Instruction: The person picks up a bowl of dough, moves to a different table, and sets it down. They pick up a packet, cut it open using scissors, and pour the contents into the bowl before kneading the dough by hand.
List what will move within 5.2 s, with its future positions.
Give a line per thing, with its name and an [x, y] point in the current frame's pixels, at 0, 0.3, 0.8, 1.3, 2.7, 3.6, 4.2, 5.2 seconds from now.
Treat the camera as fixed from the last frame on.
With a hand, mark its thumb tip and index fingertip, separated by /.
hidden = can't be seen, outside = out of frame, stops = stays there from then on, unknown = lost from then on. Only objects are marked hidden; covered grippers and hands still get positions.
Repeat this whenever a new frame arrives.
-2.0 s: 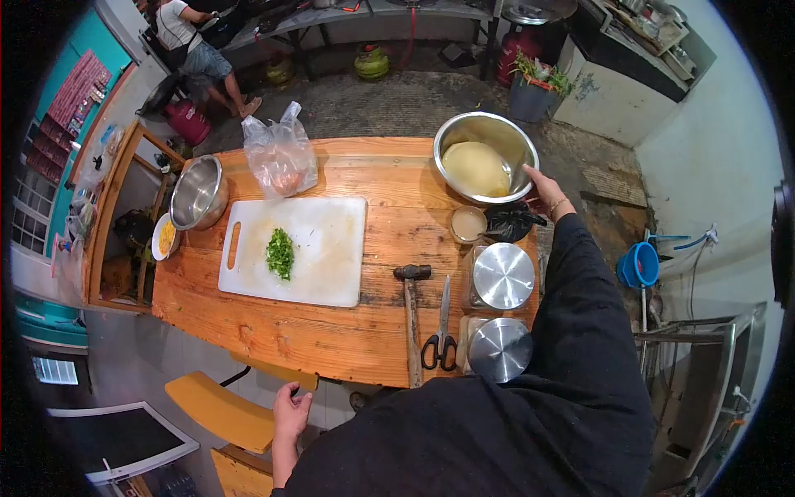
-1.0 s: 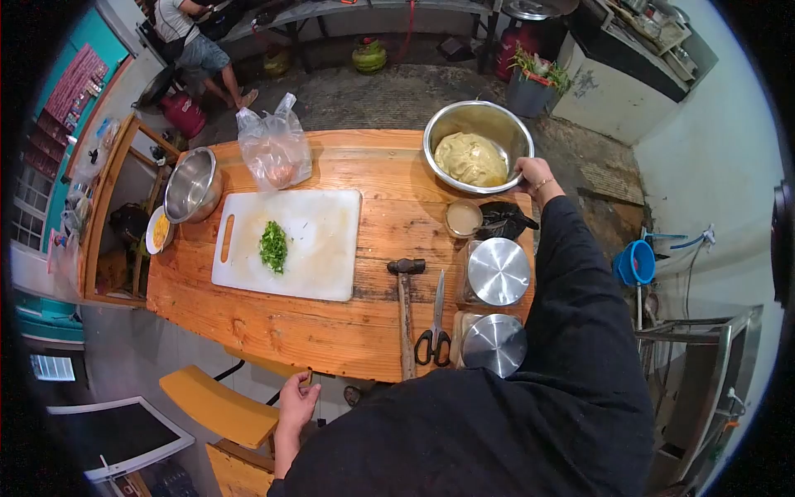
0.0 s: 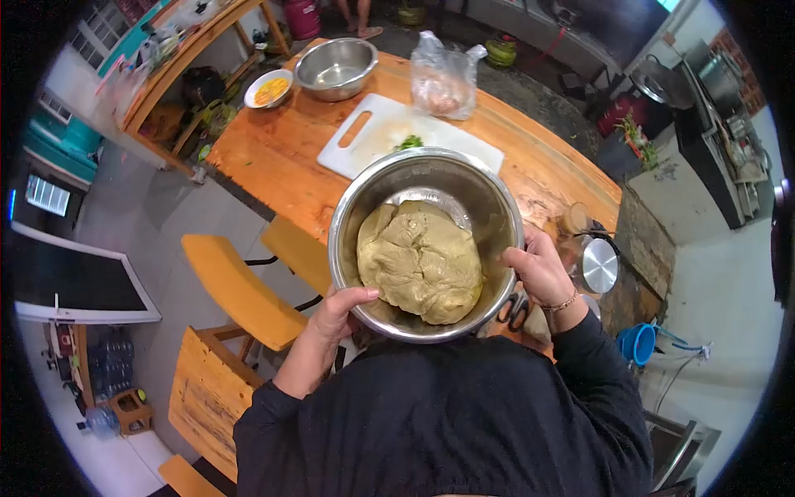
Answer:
steel bowl of dough: [426, 245] [344, 260] [286, 262] [275, 250] [208, 279] [217, 244] [111, 276] [112, 280]
yellow wooden chair: [242, 291] [242, 291] [242, 291] [242, 291] [242, 291] [242, 291] [243, 287] [255, 240]
left hand: [373, 293]/[383, 256] [294, 319]/[305, 272] [251, 316]/[257, 276] [235, 302]/[248, 271] [147, 366]/[172, 334] [180, 304]/[193, 270] [104, 325]/[101, 310] [102, 316]/[102, 307]
right hand: [502, 255]/[489, 237] [393, 266]/[414, 210] [309, 297]/[298, 268] [276, 277]/[272, 254] [110, 364]/[114, 356] [210, 263]/[179, 229] [220, 315]/[216, 261] [222, 274]/[212, 231]

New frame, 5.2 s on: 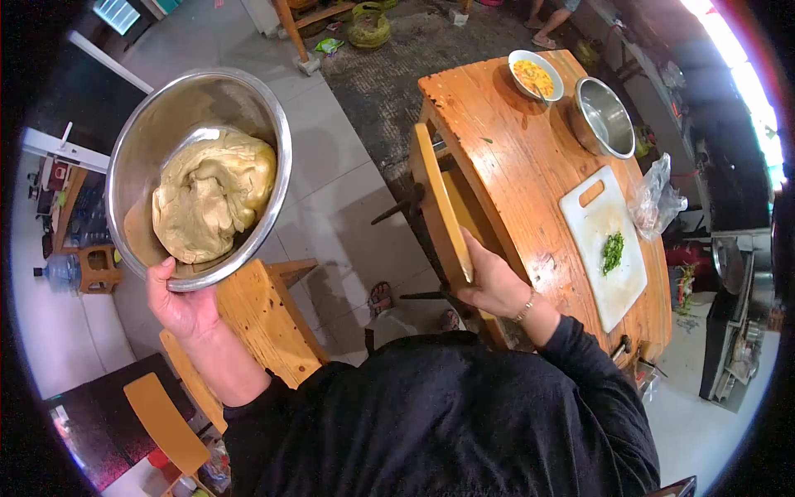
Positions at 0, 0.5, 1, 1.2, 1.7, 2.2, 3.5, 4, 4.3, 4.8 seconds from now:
steel bowl of dough: [199, 180] [217, 132] [211, 128] [215, 129] [276, 102] [357, 31] [466, 110] [475, 131] [496, 148] [521, 165]
yellow wooden chair: [445, 224] [457, 221] [467, 215] [469, 211] [483, 208] [503, 233] [444, 286] [429, 275] stops
left hand: [162, 259]/[158, 225] [171, 200]/[177, 176] [173, 188]/[181, 169] [176, 184]/[186, 165] [224, 151]/[234, 135] [298, 48]/[305, 49] [431, 78]/[450, 95] [436, 97]/[443, 111] [462, 110]/[467, 124] [472, 92]/[485, 84]
right hand: [461, 290]/[464, 221] [478, 299]/[484, 250] [489, 298]/[493, 248] [489, 300]/[489, 249] [496, 280]/[494, 245] [501, 273]/[518, 236] [429, 326]/[459, 298] [438, 326]/[458, 318] [427, 335]/[459, 338] [433, 339]/[468, 347]

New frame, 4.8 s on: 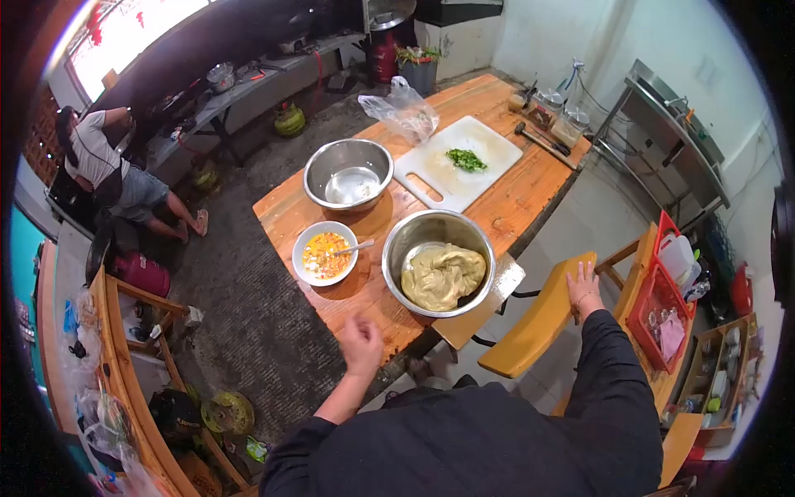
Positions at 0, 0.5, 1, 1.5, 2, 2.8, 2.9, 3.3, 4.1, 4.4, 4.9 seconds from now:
clear plastic bag of eggs: [404, 114] [404, 114] [399, 116] [404, 119] [407, 115] [443, 91] [451, 89] [495, 94] [524, 124] stops
left hand: [381, 326]/[359, 311] [380, 323]/[354, 302] [376, 326]/[356, 306] [376, 328]/[357, 308] [374, 326]/[356, 309] [374, 325]/[355, 309] [374, 325]/[355, 310] [374, 326]/[355, 311] [374, 323]/[352, 305] [372, 323]/[351, 305] [338, 369]/[326, 356]
right hand: [573, 302]/[570, 274] [491, 161]/[488, 148] [403, 135]/[406, 117] [417, 131]/[419, 130] [401, 133]/[417, 117] [460, 87]/[443, 91] [476, 86]/[457, 88] [495, 104]/[496, 103] [507, 145]/[516, 135] [504, 157]/[512, 147] [502, 249]/[507, 226]

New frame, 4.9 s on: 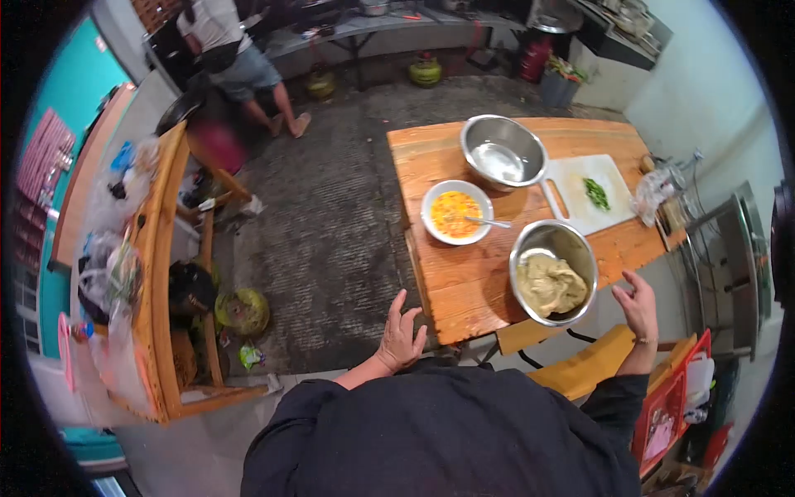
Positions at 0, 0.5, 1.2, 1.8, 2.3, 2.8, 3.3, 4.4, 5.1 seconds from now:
plastic bag of bean sprouts and carrot: hidden hidden hidden [109, 453] [109, 453] [109, 453] [109, 453] [86, 370] [104, 374]
left hand: [423, 327]/[418, 310] [382, 343]/[380, 342] [537, 404]/[542, 396] unknown
right hand: [616, 289]/[625, 272] [565, 342]/[576, 329] [582, 438]/[591, 427] [531, 430]/[541, 414] [376, 425]/[381, 405] [319, 400]/[316, 380] [251, 353]/[248, 336] [123, 364]/[122, 362] [116, 356]/[114, 354]

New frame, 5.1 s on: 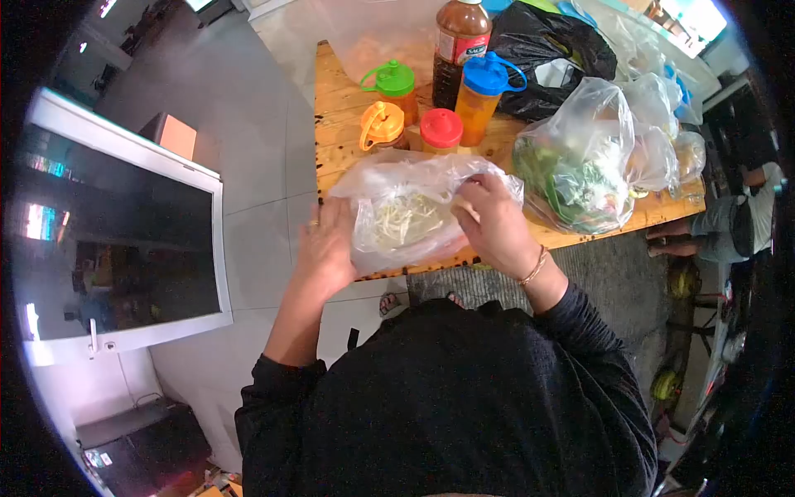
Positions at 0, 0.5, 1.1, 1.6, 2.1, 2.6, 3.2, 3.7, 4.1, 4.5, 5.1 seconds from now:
plastic bag of bean sprouts and carrot: [416, 211] [430, 212] [451, 196] [431, 198] stops
plastic bag of green vegetables and groceries: [578, 162] [578, 162] [578, 162] [576, 157] [567, 175] [571, 181] [574, 174] [573, 178] [571, 176] [573, 176] [573, 168]
yellow Fermipan yeast packet: hidden hidden hidden hidden [601, 200] [601, 200] [601, 200] [595, 203] [601, 205] [597, 206] [627, 171]
left hand: [350, 264]/[344, 202] [393, 244]/[377, 204] [394, 225]/[387, 189] [607, 188]/[611, 160] [577, 222]/[565, 197] [555, 232]/[567, 193] [557, 225]/[562, 199] [555, 228]/[570, 186] [554, 231]/[570, 200] [554, 232]/[573, 193] [579, 220]/[590, 169]
right hand: [461, 207]/[462, 194] [456, 223]/[456, 204] [590, 223]/[578, 197] [601, 210]/[612, 203] [622, 213]/[620, 198] [627, 197]/[625, 177] [623, 165]/[618, 150] [614, 205]/[613, 189] [615, 209]/[622, 185] [613, 213]/[619, 203] [648, 167]/[641, 167]

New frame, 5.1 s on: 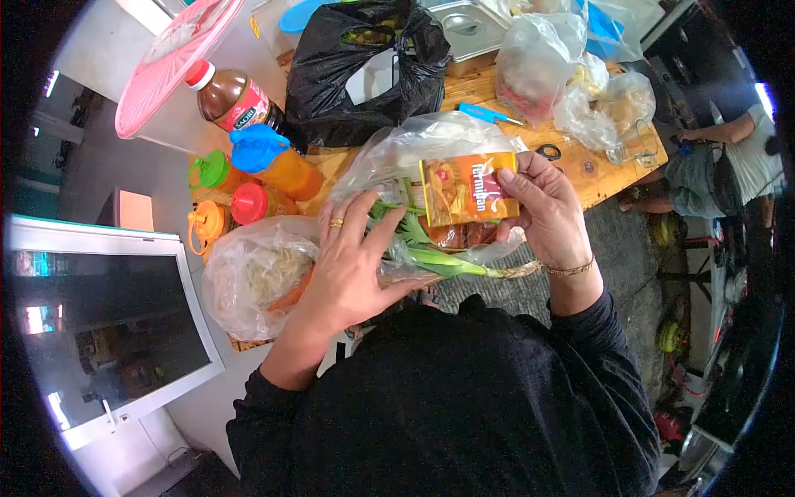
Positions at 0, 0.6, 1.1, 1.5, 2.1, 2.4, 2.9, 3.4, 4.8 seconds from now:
plastic bag of green vegetables and groceries: [416, 193] [434, 195] stops
yellow Fermipan yeast packet: [470, 189] [428, 253] [346, 301] [276, 405] [267, 436] [260, 434] [278, 444] [331, 433] [552, 270]
black-handled scissors: [545, 155] [545, 155] [545, 155] [545, 155] [545, 155] [545, 155] [545, 155] [545, 155] [614, 218]
left hand: [407, 274]/[401, 208] [417, 279]/[419, 250] [357, 333]/[365, 301] [272, 417]/[266, 382] [245, 442]/[259, 426] [264, 458]/[260, 440] [264, 442]/[264, 420] [325, 430]/[326, 412] [575, 253]/[568, 234]
right hand: [507, 171]/[497, 172] [464, 219]/[452, 210] [377, 323]/[383, 312] [278, 403]/[281, 396] [251, 431]/[265, 426] [266, 431]/[275, 431] [280, 456]/[284, 454] [344, 452]/[348, 444] [630, 233]/[612, 232]

